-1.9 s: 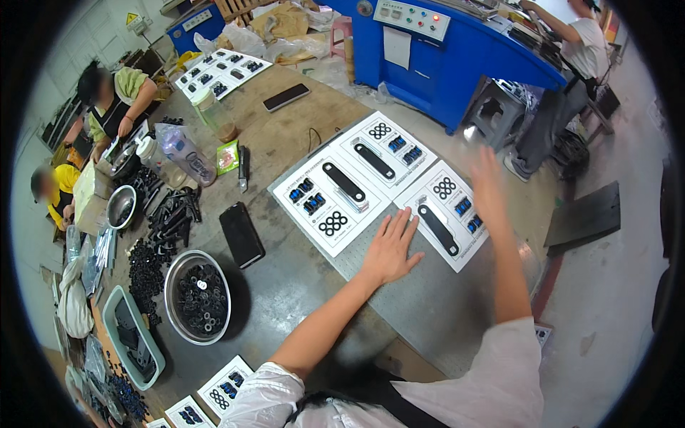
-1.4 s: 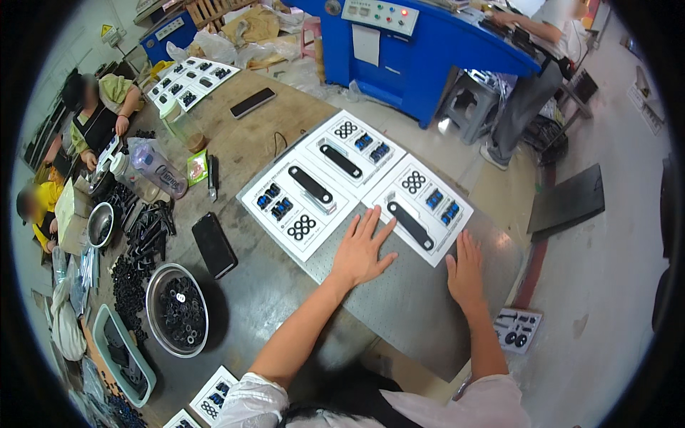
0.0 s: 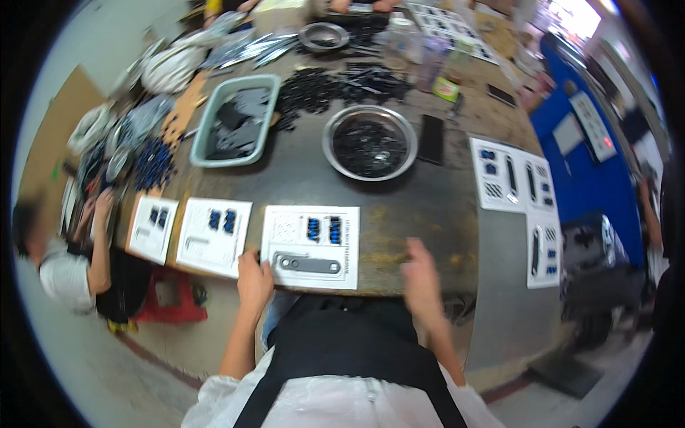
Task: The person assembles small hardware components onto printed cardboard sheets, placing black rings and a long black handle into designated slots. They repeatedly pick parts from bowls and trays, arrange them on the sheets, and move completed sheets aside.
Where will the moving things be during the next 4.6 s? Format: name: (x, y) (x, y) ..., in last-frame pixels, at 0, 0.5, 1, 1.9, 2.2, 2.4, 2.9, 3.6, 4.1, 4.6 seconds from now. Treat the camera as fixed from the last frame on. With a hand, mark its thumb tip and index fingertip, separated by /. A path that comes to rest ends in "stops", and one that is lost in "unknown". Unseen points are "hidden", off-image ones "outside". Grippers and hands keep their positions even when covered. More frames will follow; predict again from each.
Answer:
printed cardboard sheet with hardware: (310, 247) (334, 245) (421, 272) (490, 335) (507, 337) (517, 336) (532, 330) (535, 322) (538, 321) (543, 317)
left hand: (265, 262)/(255, 253) (285, 264)/(280, 246) (375, 271)/(375, 249) (474, 314)/(481, 299) (496, 316)/(504, 301) (509, 317)/(515, 303) (523, 318)/(531, 302) (505, 320)/(524, 299) (505, 320)/(524, 298) (452, 292)/(469, 271)
right hand: (410, 265)/(416, 245) (380, 261)/(384, 248) (451, 310)/(459, 295) (478, 378)/(490, 369) (489, 380)/(501, 373) (497, 379)/(509, 372) (507, 370)/(519, 366) (514, 365)/(523, 361) (517, 362)/(527, 359) (526, 346)/(531, 338)

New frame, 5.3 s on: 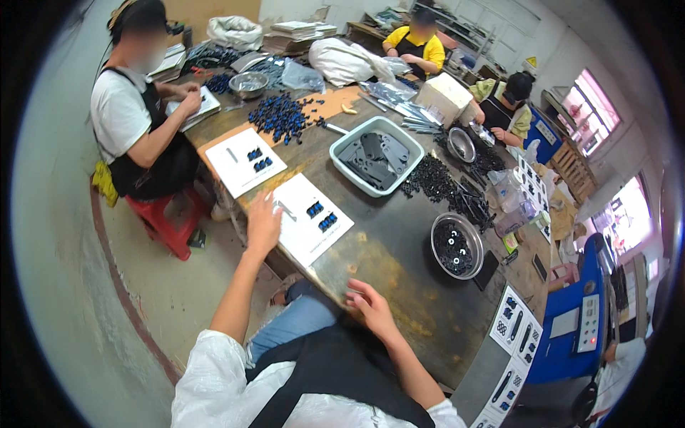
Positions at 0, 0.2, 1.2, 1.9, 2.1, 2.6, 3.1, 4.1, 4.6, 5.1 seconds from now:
printed cardboard sheet with hardware: (306, 218) (307, 222) (386, 301) (398, 309) stops
bunch of black rings: hidden hidden hidden hidden hidden (452, 259) (454, 259) (389, 289) stops
left hand: (283, 212)/(275, 196) (268, 203)/(263, 192) (345, 287)/(346, 279) (356, 275)/(356, 273) (351, 271)/(353, 269) (351, 273)/(354, 272) (350, 274)/(353, 273) (374, 290)/(382, 292) (371, 292)/(384, 291) (380, 279)/(394, 279)
right hand: (357, 299)/(353, 284) (336, 269)/(341, 258) (413, 345)/(410, 336) (439, 263)/(446, 257) (441, 263)/(446, 259) (449, 261)/(454, 259) (452, 261)/(454, 257) (395, 298)/(395, 298) (395, 305)/(396, 305) (402, 300)/(403, 300)

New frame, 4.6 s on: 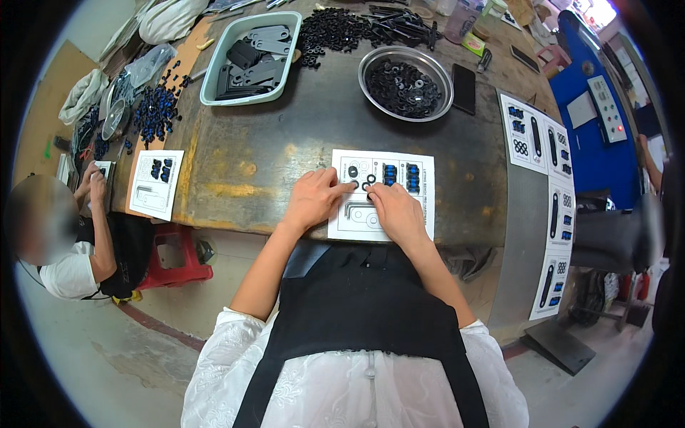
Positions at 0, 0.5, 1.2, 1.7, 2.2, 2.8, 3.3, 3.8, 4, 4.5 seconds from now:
bunch of black rings: (363, 181) (360, 179) (355, 178) (354, 176) (350, 174) (360, 175) stops
left hand: (341, 197)/(353, 187) (340, 176)/(354, 166) (330, 184)/(341, 168) (335, 189)/(353, 175) (324, 173)/(338, 163) (336, 173)/(354, 162) (336, 181)/(355, 170) (325, 175)/(342, 162) (318, 176)/(331, 161) (333, 178)/(353, 165)
right hand: (373, 196)/(375, 194) (377, 185)/(378, 184) (374, 187)/(377, 187) (371, 182)/(372, 181) (355, 167)/(357, 167) (373, 160)/(375, 161) (375, 174)/(375, 174) (372, 169)/(371, 168) (390, 131)/(386, 128) (374, 171)/(368, 162)

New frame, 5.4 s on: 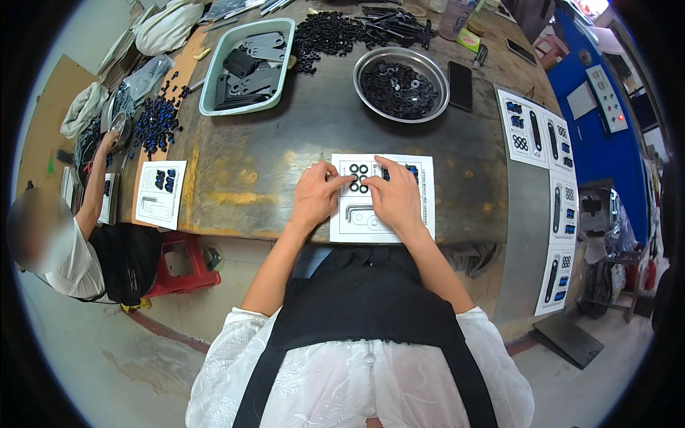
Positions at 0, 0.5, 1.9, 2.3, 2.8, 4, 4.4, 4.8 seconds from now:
long black flat handle: hidden hidden hidden (263, 76) (284, 125) (312, 178) (334, 186) (417, 204)
short black flat handle: hidden hidden hidden hidden (322, 122) (403, 225) (398, 220) (398, 220)
left hand: (334, 185)/(352, 177) (287, 104)/(286, 93) (251, 80)/(247, 81) (265, 81)/(269, 83) (281, 121)/(288, 121) (305, 172)/(309, 170) (337, 181)/(333, 179) (383, 212)/(379, 209)
right hand: (373, 187)/(369, 182) (381, 190)/(375, 185) (408, 185)/(401, 180) (371, 175)/(366, 164) (316, 123)/(317, 124) (403, 226)/(409, 214) (411, 235)/(410, 226) (419, 215)/(418, 210)

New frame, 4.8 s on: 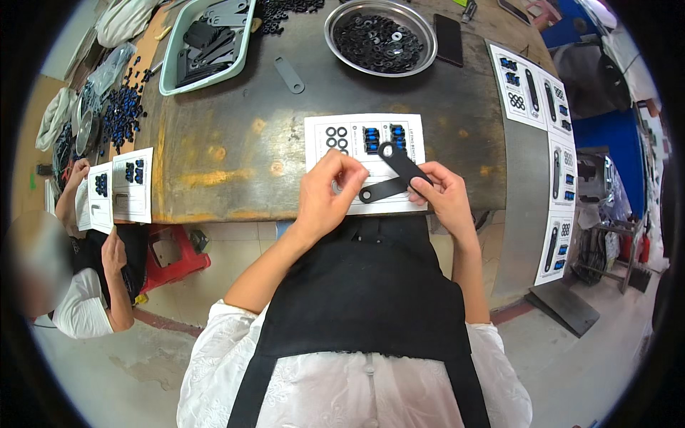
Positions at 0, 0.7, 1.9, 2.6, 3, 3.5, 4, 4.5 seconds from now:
printed cardboard sheet with hardware: (366, 164) (366, 164) (363, 161) (445, 170) (486, 185) (514, 182) (519, 182) (527, 171)
long black flat handle: (406, 167) (384, 189) (542, 175) stops
short black flat handle: (383, 189) (363, 193) hidden hidden hidden hidden hidden hidden
left hand: (367, 180)/(362, 178) (356, 203)/(353, 199) (291, 182)/(293, 174) (379, 166)/(379, 158) (441, 150)/(440, 143) (494, 131)/(490, 126) (476, 141)/(477, 131) (490, 131)/(491, 121)
right hand: (409, 182)/(407, 176) (400, 199)/(395, 178) (420, 182)/(427, 165) (487, 200)/(490, 190) (506, 232)/(510, 221) (514, 237)/(518, 225) (509, 251)/(520, 228) (512, 239)/(524, 216)

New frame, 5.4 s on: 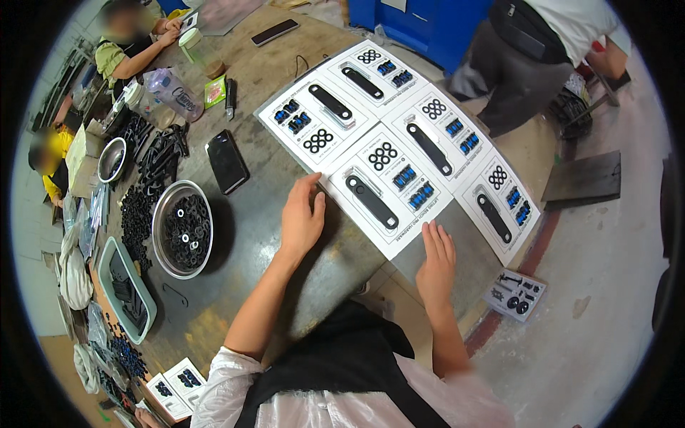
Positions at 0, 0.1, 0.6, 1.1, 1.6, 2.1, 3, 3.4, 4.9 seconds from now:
printed cardboard sheet with hardware: (189, 383) (189, 383) (189, 383) (189, 383) (189, 383) (189, 383) (189, 383) (198, 381) (257, 320)
left hand: (322, 197)/(316, 176) (324, 190)/(318, 165) (327, 192)/(323, 166) (326, 196)/(325, 170) (326, 192)/(326, 169) (255, 302)/(249, 286) (182, 402)/(181, 401) (190, 397)/(192, 397) (233, 353)/(238, 356)
right hand: (433, 254)/(427, 225) (432, 254)/(427, 225) (433, 253)/(429, 226) (432, 253)/(427, 224) (431, 250)/(428, 223) (432, 244)/(428, 217) (241, 384)/(225, 386) (242, 381)/(226, 385) (210, 234)/(207, 225)

